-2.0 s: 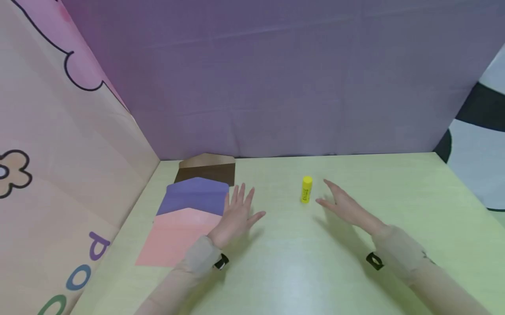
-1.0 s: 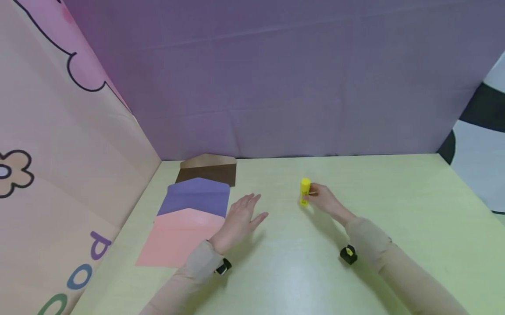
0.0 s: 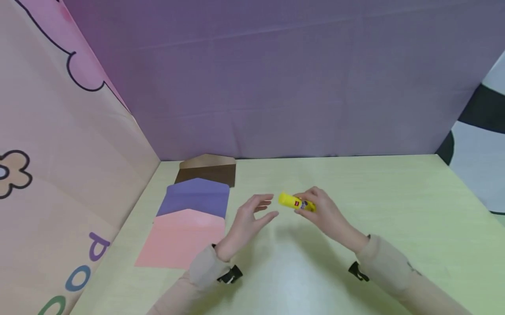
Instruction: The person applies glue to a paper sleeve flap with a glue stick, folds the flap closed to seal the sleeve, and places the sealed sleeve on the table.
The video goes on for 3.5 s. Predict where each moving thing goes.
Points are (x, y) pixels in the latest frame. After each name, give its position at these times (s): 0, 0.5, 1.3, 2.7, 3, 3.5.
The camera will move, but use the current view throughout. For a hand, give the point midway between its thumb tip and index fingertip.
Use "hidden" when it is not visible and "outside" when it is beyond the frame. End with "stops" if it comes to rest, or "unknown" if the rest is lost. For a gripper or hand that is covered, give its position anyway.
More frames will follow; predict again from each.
yellow glue stick: (301, 204) (303, 213) (304, 220) (325, 215) stops
yellow glue stick cap: (284, 199) (284, 212) (285, 221) (247, 211) (243, 207) (239, 208)
left hand: (277, 204) (287, 213) (291, 222) (252, 211) (247, 208) (242, 208)
right hand: (296, 205) (301, 214) (302, 221) (320, 216) (321, 212) (323, 210)

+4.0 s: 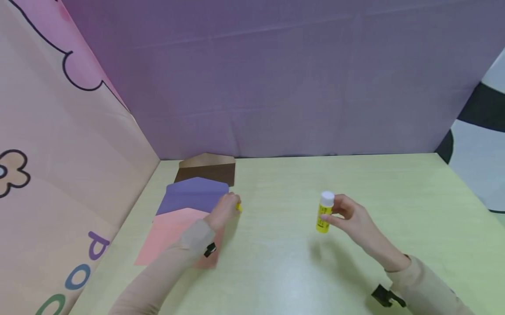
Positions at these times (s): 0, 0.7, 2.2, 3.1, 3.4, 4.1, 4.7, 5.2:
yellow glue stick: (324, 213) (322, 214) (308, 213) (308, 216) (308, 214) stops
left hand: (240, 209) (248, 204) (300, 228) (299, 228) (296, 225) (296, 222) stops
right hand: (323, 209) (321, 210) (308, 209) (308, 213) (308, 210) (307, 206) stops

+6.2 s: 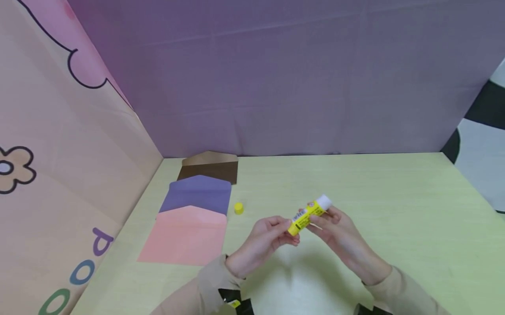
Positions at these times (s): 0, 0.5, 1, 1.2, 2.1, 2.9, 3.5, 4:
yellow glue stick: (309, 215) (310, 215) (312, 215) (312, 216) (312, 218) (320, 220) (333, 221) (337, 221)
left hand: (296, 225) (296, 225) (298, 228) (298, 228) (301, 237) (263, 233) (224, 211) (199, 205)
right hand: (310, 210) (310, 211) (310, 212) (310, 212) (313, 212) (320, 214) (328, 215) (330, 219)

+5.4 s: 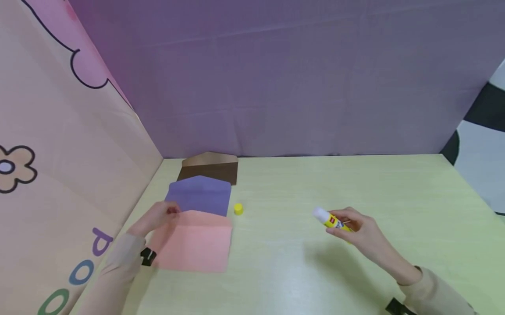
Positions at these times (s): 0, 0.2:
pink paper envelope: (192, 242) (202, 242)

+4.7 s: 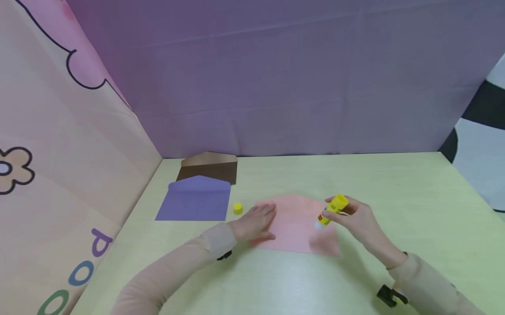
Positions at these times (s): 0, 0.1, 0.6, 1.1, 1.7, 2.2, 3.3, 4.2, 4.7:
yellow glue stick: (331, 212) (329, 212) (315, 209) (299, 204) (290, 207) (286, 209) (309, 208) (293, 209) (294, 204)
right hand: (325, 207) (323, 208) (309, 211) (296, 206) (287, 207) (285, 210) (308, 210) (291, 210) (292, 202)

